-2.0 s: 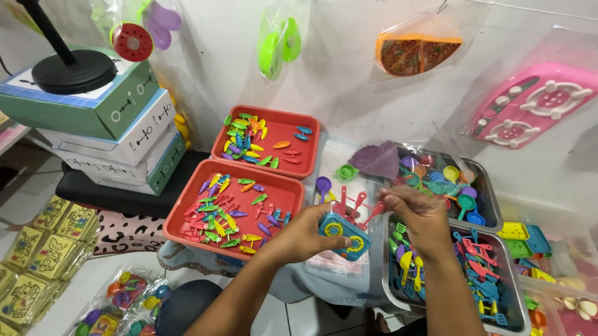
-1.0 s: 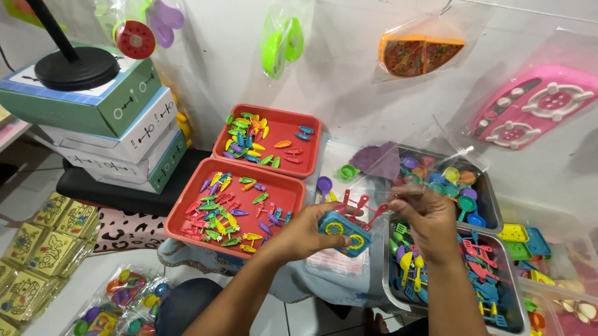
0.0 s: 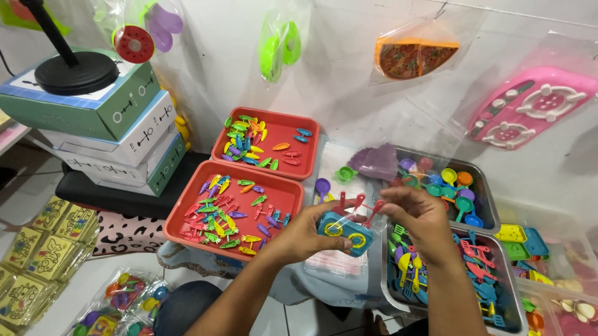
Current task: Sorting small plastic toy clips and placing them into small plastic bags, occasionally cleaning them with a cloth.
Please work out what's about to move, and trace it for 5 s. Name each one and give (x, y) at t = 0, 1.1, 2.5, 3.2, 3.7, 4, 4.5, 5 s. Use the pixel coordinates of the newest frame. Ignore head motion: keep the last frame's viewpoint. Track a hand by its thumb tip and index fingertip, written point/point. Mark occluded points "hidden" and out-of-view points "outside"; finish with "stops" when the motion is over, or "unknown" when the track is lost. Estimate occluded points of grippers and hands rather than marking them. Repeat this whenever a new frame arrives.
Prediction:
clear plastic bag: (388, 182) (380, 193) (370, 205) (331, 221) (310, 222) (310, 222) (316, 219) (318, 218)
blue toy stove: (346, 234) (350, 235) (354, 251) (326, 266) (304, 264) (300, 265) (305, 265) (306, 266)
red toy utensils: (359, 206) (356, 217) hidden (326, 250) (306, 247) (302, 247) (307, 248) (309, 248)
left hand: (351, 251)/(356, 212) (348, 251)/(356, 220) (352, 237)/(355, 202) (325, 188)/(333, 180) (319, 183)/(327, 178) stops
right hand: (381, 210)/(383, 194) (379, 213)/(381, 188) (385, 207)/(372, 197) (357, 207)/(354, 195) (338, 218)/(334, 208) (341, 202)/(338, 184) (331, 194)/(335, 185) (360, 174)/(363, 171)

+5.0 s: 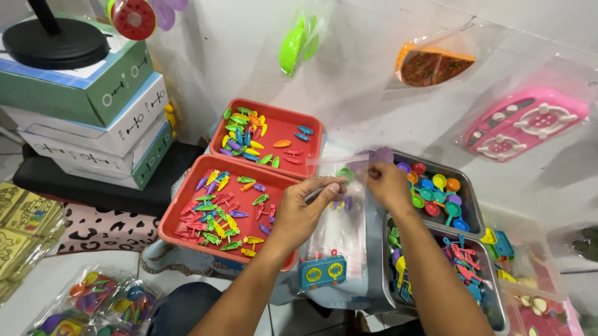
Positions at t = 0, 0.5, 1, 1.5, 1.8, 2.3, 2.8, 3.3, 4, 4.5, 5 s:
clear plastic bag: (336, 224) (337, 223) (338, 226) (336, 225) (334, 227) (336, 244) (350, 249) (356, 251) (354, 252) (353, 250) (353, 243)
blue toy stove: (323, 273) (327, 270) (329, 272) (326, 274) (322, 275) (324, 284) (334, 282) (340, 281) stops
red toy utensils: (326, 254) (329, 254) (331, 255) (327, 257) (323, 259) (329, 268) (340, 270) (346, 270) stops
small green toy pot: (346, 175) (350, 174) (353, 220) (351, 224) (346, 226) (348, 228) hidden hidden hidden hidden hidden
purple toy clip: (341, 203) (341, 203) (341, 203) (374, 199) (397, 196) (442, 190) (451, 203) (441, 206) (439, 207) (420, 215) (404, 208)
left hand: (339, 188)/(346, 183) (341, 187)/(349, 184) (341, 187)/(349, 182) (340, 190)/(348, 184) (339, 190)/(347, 183) (355, 209)/(363, 200) (373, 230)/(378, 222) (380, 236)/(385, 230) (378, 237)/(384, 227) (378, 236)/(383, 227) (371, 218)/(374, 208)
right hand: (363, 179)/(365, 176) (355, 173)/(359, 169) (360, 212)/(357, 209) (346, 197)/(347, 185) (342, 202)/(340, 189) (441, 191)/(439, 180) (405, 221)/(409, 201) (397, 225)/(402, 208) (395, 213)/(396, 199) (387, 226)/(390, 210) (392, 212)/(403, 167)

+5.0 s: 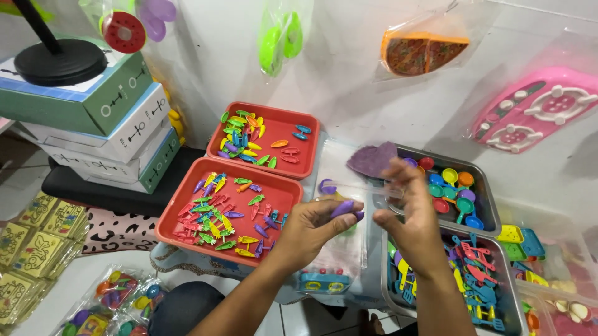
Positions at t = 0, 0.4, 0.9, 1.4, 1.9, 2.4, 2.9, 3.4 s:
clear plastic bag: (336, 245) (349, 229) (361, 212) (362, 191) (361, 192) (365, 195) (369, 191) (343, 223)
blue toy stove: (324, 284) (329, 275) (340, 256) (347, 252) (347, 241) (351, 231) (352, 224) (340, 245)
purple toy clip: (348, 210) (350, 212) (340, 226) (344, 225) (345, 219) (348, 222) (341, 220) (328, 247)
left hand: (354, 219)/(358, 207) (350, 244)/(357, 203) (355, 244)/(362, 223) (348, 250)/(356, 232) (343, 242)/(352, 230) (345, 243)/(350, 218) (349, 239)/(352, 221) (344, 215)/(341, 175)
right hand: (372, 212)/(390, 163) (384, 209)/(382, 204) (363, 211)/(362, 205) (355, 220)/(355, 211) (356, 216)/(356, 207) (362, 216)/(365, 207) (353, 221)/(356, 200) (354, 223)/(347, 218)

